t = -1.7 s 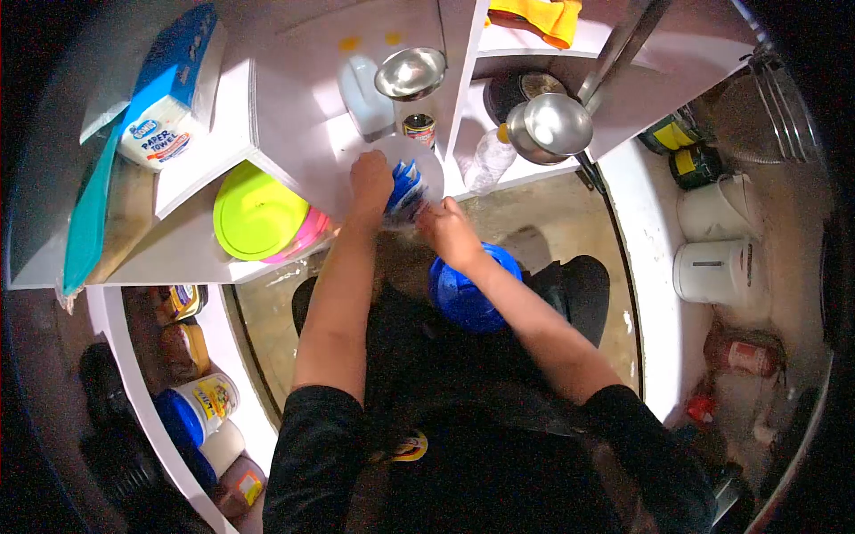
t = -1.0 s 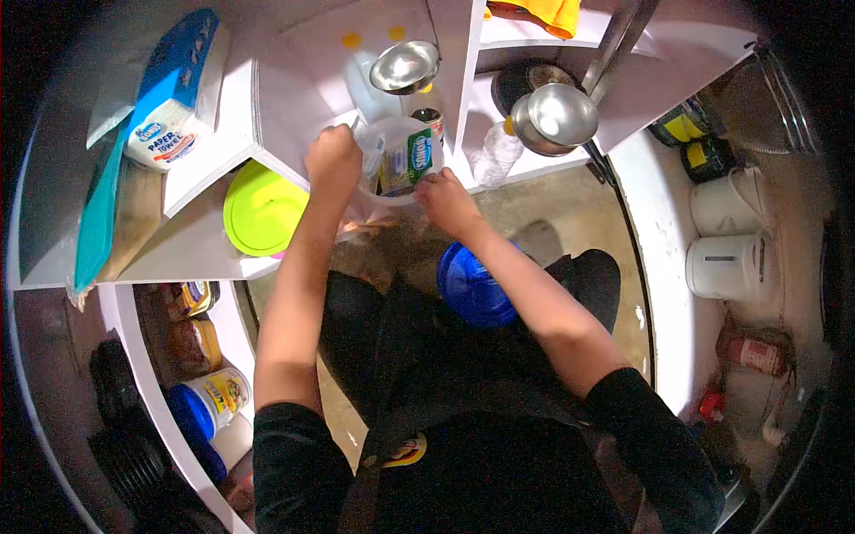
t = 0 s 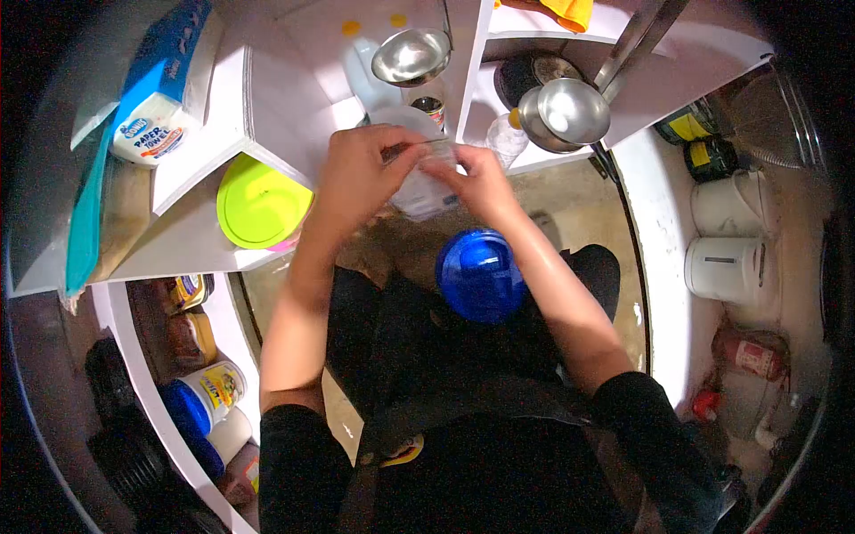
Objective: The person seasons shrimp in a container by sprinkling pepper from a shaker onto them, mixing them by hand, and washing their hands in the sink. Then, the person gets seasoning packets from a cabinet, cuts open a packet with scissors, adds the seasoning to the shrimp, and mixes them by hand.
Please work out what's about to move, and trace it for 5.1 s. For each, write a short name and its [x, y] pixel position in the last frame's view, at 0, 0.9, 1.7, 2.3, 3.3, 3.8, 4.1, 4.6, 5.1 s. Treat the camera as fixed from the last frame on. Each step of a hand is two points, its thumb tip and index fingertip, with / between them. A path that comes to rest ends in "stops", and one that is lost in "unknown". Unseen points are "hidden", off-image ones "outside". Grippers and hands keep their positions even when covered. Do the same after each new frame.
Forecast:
white and green salt bag: [422, 184] [459, 210] [536, 236] [549, 241] [566, 254] [571, 260] [570, 257] [582, 261] [571, 261]
bunch of blue sachets: [402, 169] [398, 169] [405, 152] [412, 153] [395, 169] [394, 165] [392, 165] [389, 169] hidden
left hand: [419, 148]/[418, 145] [432, 191]/[426, 186] [422, 166]/[416, 169] [420, 169]/[412, 152] [434, 196]/[426, 187] [429, 193]/[424, 183] [430, 194]/[428, 191] [432, 180]/[426, 179] [426, 156]/[420, 160]
right hand: [423, 171]/[425, 163] [479, 198]/[460, 193] [566, 239]/[546, 223] [580, 247]/[562, 230] [595, 262]/[581, 247] [600, 269]/[587, 253] [598, 265]/[585, 251] [608, 274]/[597, 255] [598, 271]/[585, 253]

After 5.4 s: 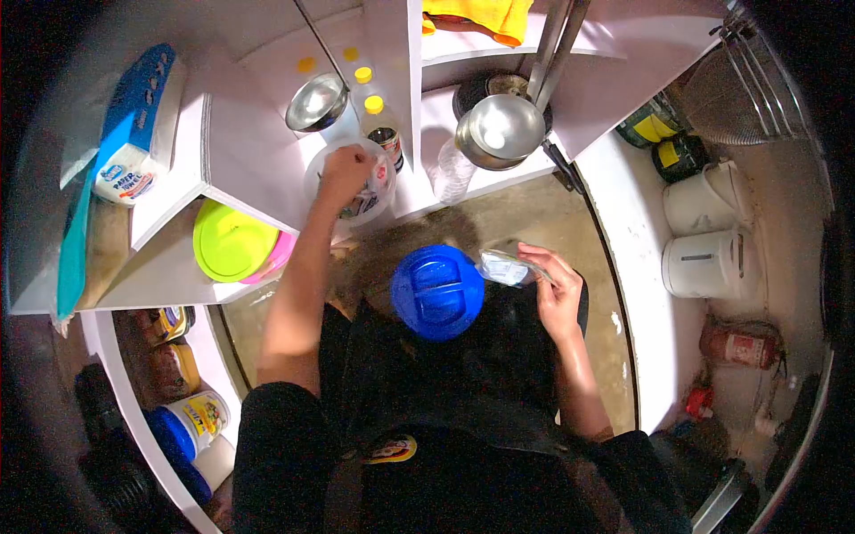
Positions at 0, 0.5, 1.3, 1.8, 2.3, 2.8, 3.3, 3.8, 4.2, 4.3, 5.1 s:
clear plastic tub: [354, 190] [354, 190] [354, 190] [354, 190] [354, 190] [322, 175] [322, 188] [322, 188] [322, 188] [322, 188] hidden
white and green salt bag: [510, 268] [509, 265] [423, 292] [427, 304] [514, 269] [539, 270] [544, 265] [554, 277] [558, 285] [557, 285] [553, 279]
small red, white and blue seasoning sachet: [378, 171] [361, 157] [378, 267] [386, 295] hidden hidden hidden hidden hidden hidden hidden
round blue lid: [437, 292] [437, 292] [437, 292] [437, 292] [437, 292] [437, 292] [440, 302] [316, 146] [317, 152] [318, 153] hidden
blue-lidded canister with orange label: hidden hidden hidden hidden hidden hidden hidden [440, 299] [440, 299] [440, 299] [319, 159]
left hand: [369, 157]/[361, 162] [333, 149]/[334, 152] [377, 235]/[396, 212] [401, 273]/[404, 272] [383, 203]/[376, 186] [334, 200]/[332, 184] [449, 312]/[456, 294] [334, 138]/[313, 123] [357, 167]/[333, 138] [377, 206]/[361, 172] [257, 86]/[269, 112]
right hand: [540, 273]/[524, 259] [536, 266]/[526, 256] [431, 274]/[427, 266] [440, 285]/[438, 283] [532, 252]/[525, 247] [560, 256]/[552, 258] [566, 253]/[557, 253] [578, 269]/[571, 268] [582, 277]/[575, 277] [583, 278]/[575, 277] [580, 267]/[568, 261]

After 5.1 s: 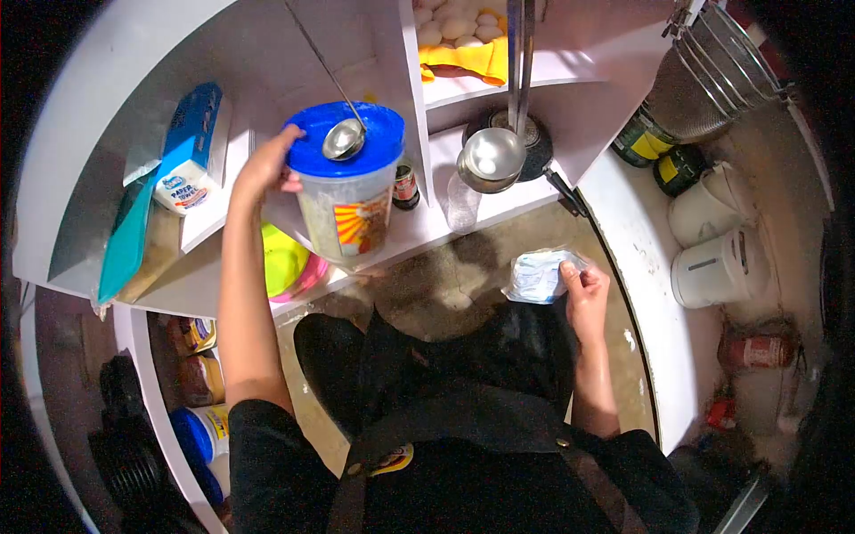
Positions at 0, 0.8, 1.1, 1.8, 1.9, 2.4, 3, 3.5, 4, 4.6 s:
white and green salt bag: [541, 276] [504, 226] [598, 211] hidden hidden hidden hidden hidden hidden hidden
blue-lidded canister with orange label: [346, 184] [318, 144] [324, 161] stops
left hand: [297, 126]/[306, 147] [270, 146]/[243, 152] [313, 253]/[311, 239] unknown
right hand: [562, 263]/[554, 261] [527, 211]/[516, 213] [636, 205]/[607, 209] unknown

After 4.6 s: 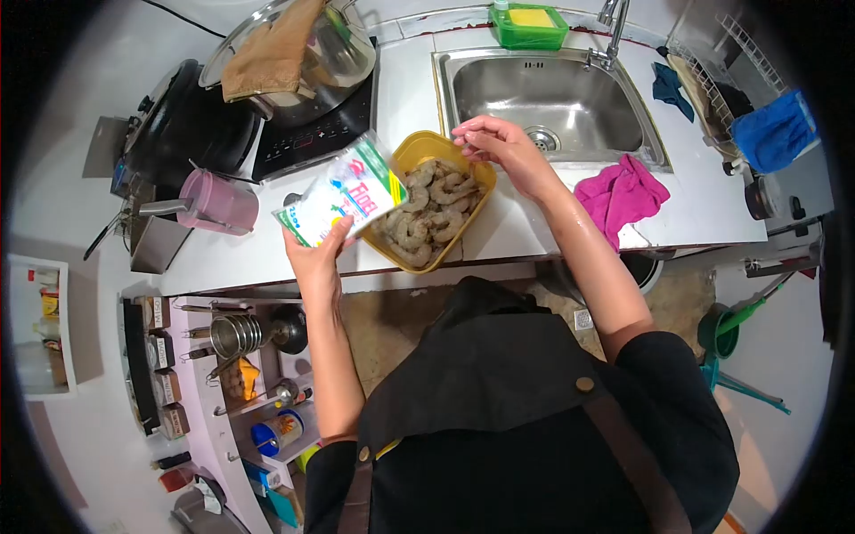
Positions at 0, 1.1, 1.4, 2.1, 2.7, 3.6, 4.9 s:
white and green salt bag: [343, 198] [346, 147] [359, 136] [319, 202] [345, 246] [244, 217] [240, 209]
small red, white and blue seasoning sachet: [337, 228] [337, 228] [337, 228] [337, 228] [337, 228] [337, 228] [391, 187]
left hand: [343, 215]/[309, 205] [352, 166]/[322, 158] [366, 149]/[333, 141] [326, 225]/[293, 217] [321, 269]/[351, 250] [237, 287]/[244, 274] [369, 185]/[380, 174]
right hand: [470, 135]/[456, 134] [563, 146]/[553, 143] [566, 146]/[555, 141] [541, 144]/[529, 141] [360, 168]/[309, 151] [221, 200]/[222, 195] unknown

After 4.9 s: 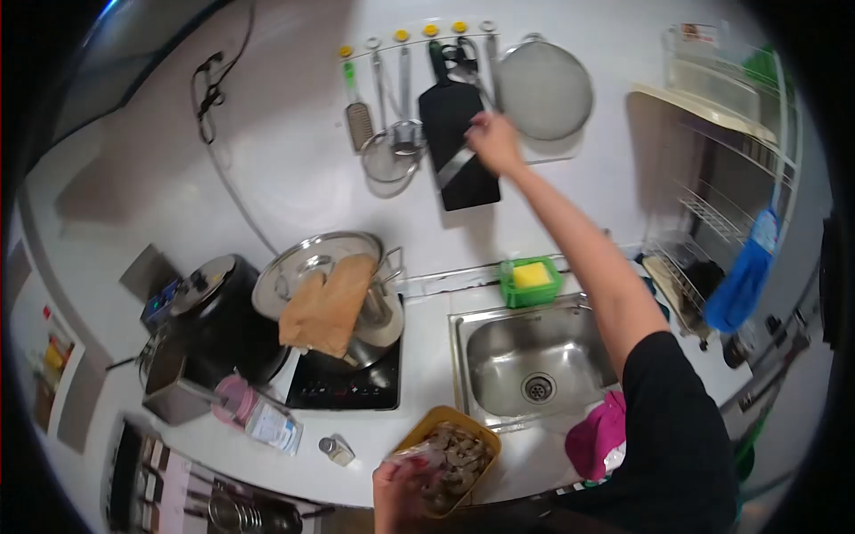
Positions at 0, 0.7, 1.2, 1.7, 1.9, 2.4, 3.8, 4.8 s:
small red, white and blue seasoning sachet: [421, 459] [407, 504] [441, 476] [497, 531] outside outside [620, 493] [616, 501]
black-handled scissors: [464, 64] [446, 256] [426, 410] [510, 479] [534, 501] [636, 501] [653, 500] [659, 485]
left hand: [407, 462]/[414, 451] [392, 501]/[395, 506] [429, 465]/[435, 457] [499, 525]/[507, 520] outside [611, 533]/[616, 533] [631, 489]/[621, 473] [626, 498]/[625, 483]
right hand: [472, 131]/[474, 123] [479, 38]/[480, 30] [442, 445]/[432, 439] [562, 514]/[558, 494] [562, 532]/[545, 521] [664, 500]/[659, 494] [659, 508]/[662, 500] [668, 491]/[671, 489]

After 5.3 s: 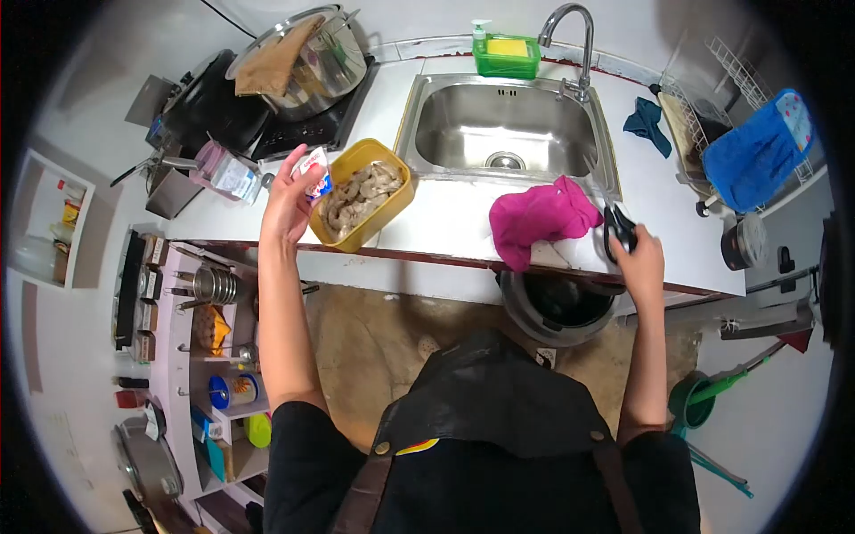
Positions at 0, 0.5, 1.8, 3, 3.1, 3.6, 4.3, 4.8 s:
small red, white and blue seasoning sachet: [314, 172] [335, 164] [319, 177] hidden hidden hidden hidden hidden
pile of raw shrimp: [361, 196] [361, 196] [361, 196] [365, 195] [372, 197] [378, 199] [375, 203] [374, 206]
left hand: [320, 169]/[309, 148] [336, 175]/[334, 163] [313, 182]/[309, 159] [333, 225]/[335, 194] [336, 236]/[341, 179] [343, 191]/[352, 160] [359, 182]/[368, 158] [362, 158]/[360, 164]
right hand: [615, 238]/[633, 242] [613, 242]/[633, 227] [663, 287]/[678, 277] [456, 222]/[466, 199] [394, 208]/[422, 184] [389, 186]/[409, 162] [396, 157]/[404, 140] [392, 163]/[397, 146]

